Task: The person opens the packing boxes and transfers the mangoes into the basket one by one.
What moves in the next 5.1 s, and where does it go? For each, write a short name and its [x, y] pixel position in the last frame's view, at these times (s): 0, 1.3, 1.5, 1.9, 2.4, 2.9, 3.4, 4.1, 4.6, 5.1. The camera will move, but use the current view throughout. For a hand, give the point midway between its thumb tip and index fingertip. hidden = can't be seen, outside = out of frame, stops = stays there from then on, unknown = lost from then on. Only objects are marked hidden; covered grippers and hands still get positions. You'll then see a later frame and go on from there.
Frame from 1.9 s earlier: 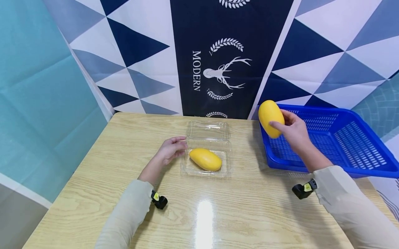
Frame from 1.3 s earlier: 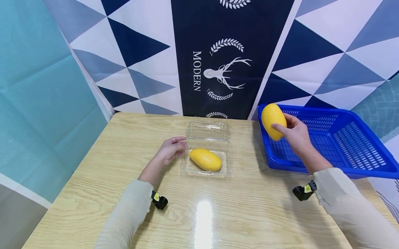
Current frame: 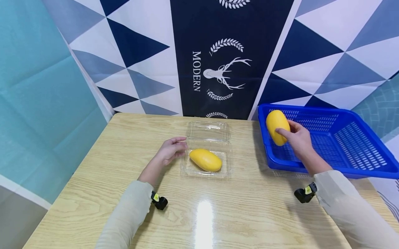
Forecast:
yellow mango: [278, 127] [281, 132] [281, 133] [279, 135] [276, 134] [274, 135] [275, 137] [275, 140] stops
right hand: [288, 123] [291, 128] [290, 129] [289, 130] [287, 131] [285, 132] [285, 133] [285, 137] [286, 137] [289, 137]

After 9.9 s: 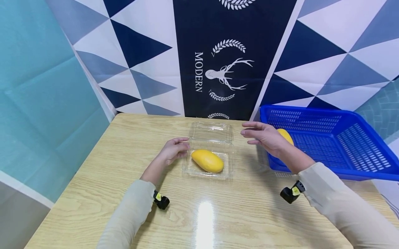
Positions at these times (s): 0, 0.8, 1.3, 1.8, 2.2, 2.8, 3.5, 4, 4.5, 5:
right hand: [248, 129] [239, 135] [236, 137] [233, 139] [230, 140] [225, 143] [220, 146] [216, 149] [213, 153] [210, 155]

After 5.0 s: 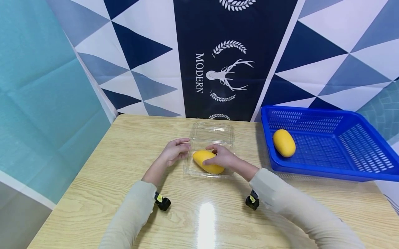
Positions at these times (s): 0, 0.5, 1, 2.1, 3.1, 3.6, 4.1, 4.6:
yellow mango: [209, 162] [208, 162] [208, 163] [208, 161] [212, 155] [216, 152] [219, 149] [223, 146]
right hand: [211, 156] [208, 158] [207, 160] [208, 156] [213, 151] [217, 148] [220, 143] [224, 140]

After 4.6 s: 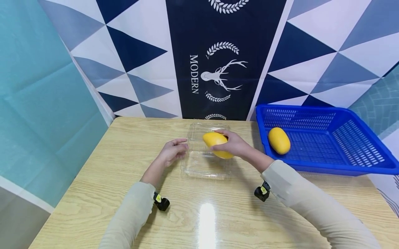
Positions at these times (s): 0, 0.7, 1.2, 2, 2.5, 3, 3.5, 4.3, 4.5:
yellow mango: [219, 145] [223, 142] [227, 140] [235, 137] [238, 136] [244, 134] [246, 133] [254, 131] [256, 130]
right hand: [219, 140] [224, 136] [228, 133] [235, 129] [239, 128] [245, 125] [248, 125] [255, 123] [258, 121]

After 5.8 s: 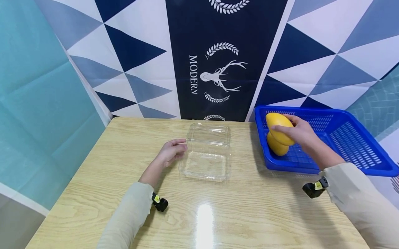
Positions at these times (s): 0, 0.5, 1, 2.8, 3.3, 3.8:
yellow mango: [281, 129] [287, 130] hidden [304, 138] stops

